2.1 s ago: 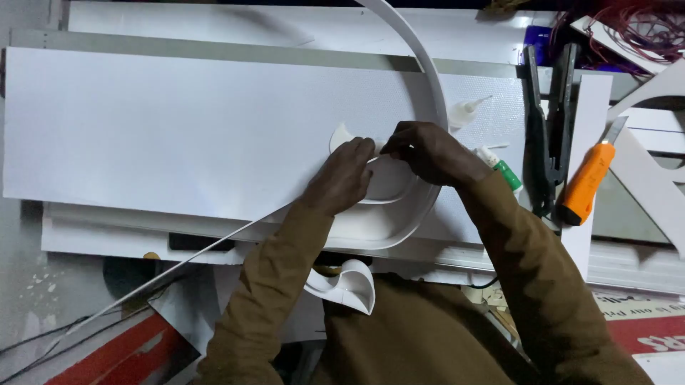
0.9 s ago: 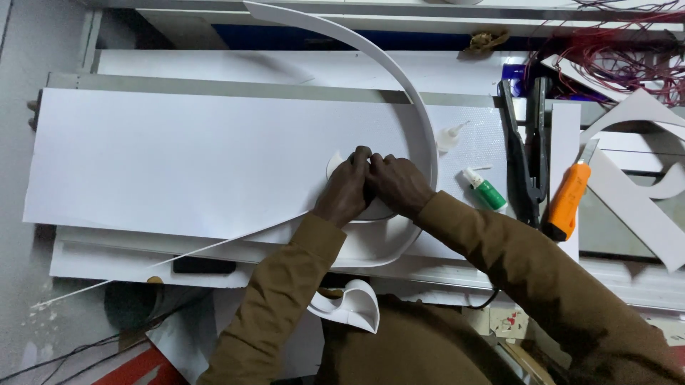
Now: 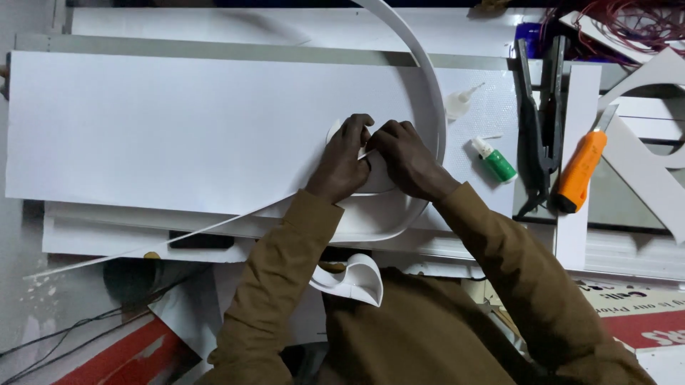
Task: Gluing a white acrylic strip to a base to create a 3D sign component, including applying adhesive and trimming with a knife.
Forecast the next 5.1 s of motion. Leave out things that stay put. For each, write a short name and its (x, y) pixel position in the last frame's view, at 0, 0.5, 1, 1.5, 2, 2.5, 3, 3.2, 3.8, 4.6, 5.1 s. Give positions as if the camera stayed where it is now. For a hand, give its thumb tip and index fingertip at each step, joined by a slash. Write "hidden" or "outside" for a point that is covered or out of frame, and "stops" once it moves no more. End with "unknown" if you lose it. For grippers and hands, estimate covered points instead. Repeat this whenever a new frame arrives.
left hand: (363, 159)/(372, 124) (324, 184)/(340, 168) (297, 187)/(314, 178) (299, 192)/(319, 175) (315, 181)/(328, 170) (320, 184)/(333, 171) (323, 178)/(335, 168) (318, 172)/(335, 166) (318, 166)/(336, 167) (347, 163)/(353, 159) (346, 161)/(353, 163)

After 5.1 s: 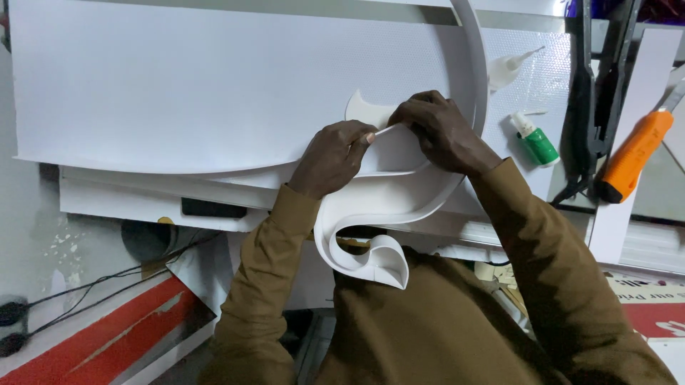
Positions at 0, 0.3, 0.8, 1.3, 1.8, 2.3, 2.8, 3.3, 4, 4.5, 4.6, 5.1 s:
curved white acrylic sign letter with attached edge strips: (390, 195) (391, 195) (394, 192) (394, 182) (393, 172) (394, 159) (391, 161) (390, 158) (390, 160) (391, 166) (391, 164) (392, 175)
translucent glue bottle with needle tip: (504, 71) (504, 71) (504, 71) (508, 67) (522, 63) (427, 73) (413, 79) (401, 83) (439, 64) (451, 78) (485, 66) (531, 66)
right hand: (410, 122)/(393, 126) (409, 122)/(392, 124) (531, 88)/(548, 94) (494, 82)/(501, 59) (498, 72)/(537, 49) (407, 79)/(419, 61) (394, 84)/(407, 69) (381, 94)/(395, 74) (416, 72)/(434, 57) (436, 76)/(452, 65) (476, 67)/(499, 55) (514, 74)/(528, 48)

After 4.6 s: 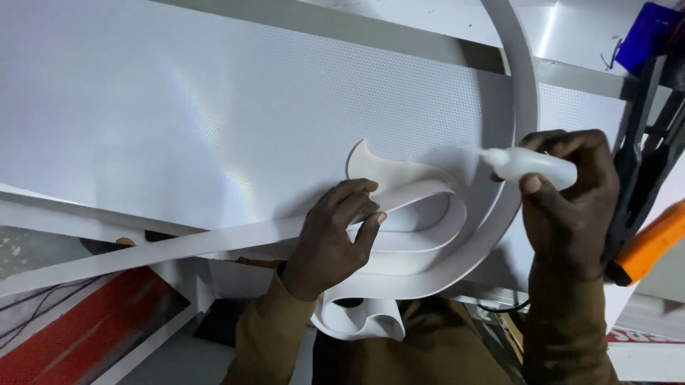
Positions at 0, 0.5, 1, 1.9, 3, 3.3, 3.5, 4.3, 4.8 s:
translucent glue bottle with needle tip: (534, 168) (588, 159) (590, 177) stops
small green-labelled spray bottle: (562, 225) (562, 225) (557, 225) (491, 228) (591, 260) stops
left hand: (379, 213)/(378, 215) (380, 214)/(380, 203) (378, 216)/(375, 216) (381, 209)/(380, 198) (383, 208)/(382, 192) (383, 208)/(381, 203) (383, 206)/(380, 203) (386, 214)/(389, 208) (380, 208)/(383, 207)
right hand: (529, 182)/(555, 160) (557, 159)/(582, 133) (533, 227)/(563, 202) (490, 171)/(462, 207) (420, 205)/(401, 189) (419, 192)/(401, 185) (421, 192)/(398, 188) (419, 191)/(394, 186) (425, 207)/(403, 194)

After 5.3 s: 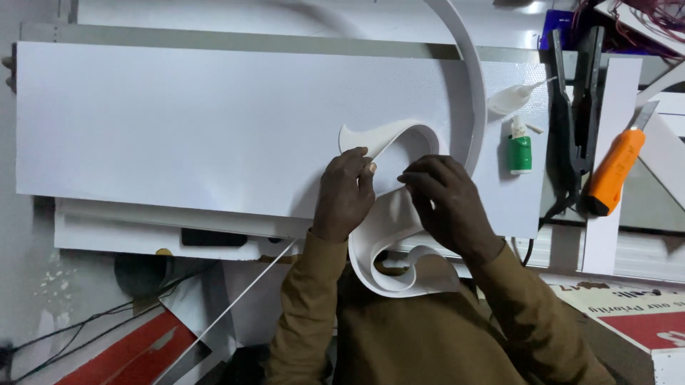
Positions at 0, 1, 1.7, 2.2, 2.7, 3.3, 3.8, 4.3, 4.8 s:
curved white acrylic sign letter with attached edge strips: (396, 210) (412, 196) (410, 195) (410, 194) (418, 188) (417, 189) (418, 191) (420, 187) (424, 184)
left hand: (373, 161)/(373, 162) (361, 190)/(359, 173) (352, 178)/(353, 170) (352, 175)/(354, 169) (352, 182)/(354, 177) (365, 181)/(358, 182) (357, 187)/(358, 180) (359, 185)/(359, 175) (354, 179)/(363, 172)
right hand: (411, 185)/(403, 182) (390, 137)/(380, 147) (382, 137)/(379, 154) (382, 140)/(378, 154) (439, 127)/(426, 92) (437, 152)/(416, 115) (406, 142)/(371, 132) (400, 144)/(376, 149) (401, 143)/(377, 150)

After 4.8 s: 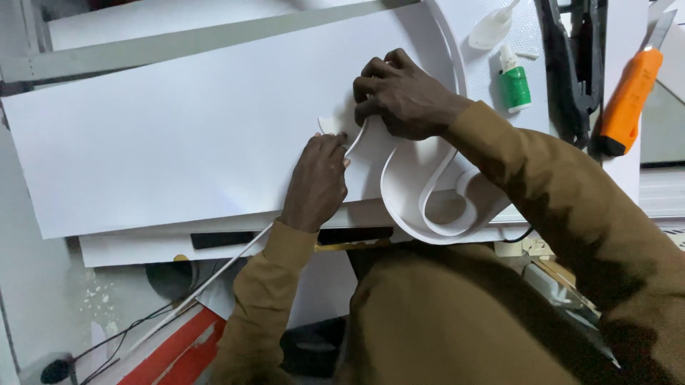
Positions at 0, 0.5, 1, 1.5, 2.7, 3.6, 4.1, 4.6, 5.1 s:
left hand: (341, 159)/(350, 150) (328, 152)/(347, 146) (337, 153)/(347, 148) (337, 151)/(348, 144) (333, 145)/(353, 139) stops
right hand: (384, 112)/(361, 124) (383, 111)/(362, 126) (383, 111)/(363, 126) (386, 113)/(362, 129) (380, 113)/(363, 128) (381, 122)/(363, 135) (378, 118)/(365, 131) (379, 119)/(365, 129) (420, 98)/(400, 73)

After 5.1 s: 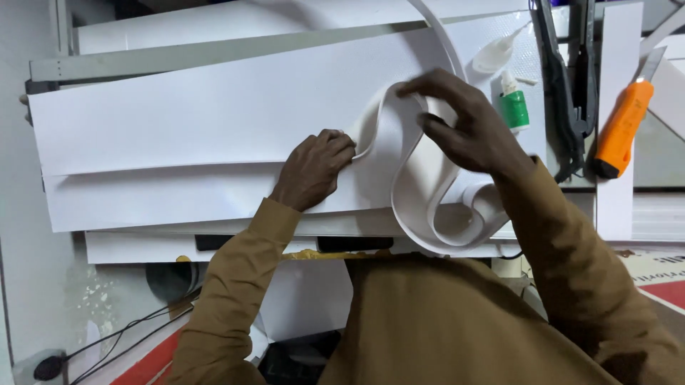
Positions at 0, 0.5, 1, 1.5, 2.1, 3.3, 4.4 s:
curved white acrylic sign letter with attached edge strips: (426, 163) (428, 160) (425, 168) (424, 169) (447, 158) (463, 159) (463, 160)
left hand: (333, 157)/(351, 152) (337, 157)/(349, 161) (340, 159)/(353, 161) (339, 161)/(350, 162) (354, 174)/(365, 170) (366, 168)/(377, 167) (363, 168)/(370, 169)
right hand: (419, 116)/(401, 92) (502, 154)/(489, 145) (391, 132)/(371, 139) (388, 134)/(373, 143) (392, 136)/(374, 130) (410, 156)/(390, 153) (418, 157)/(391, 144)

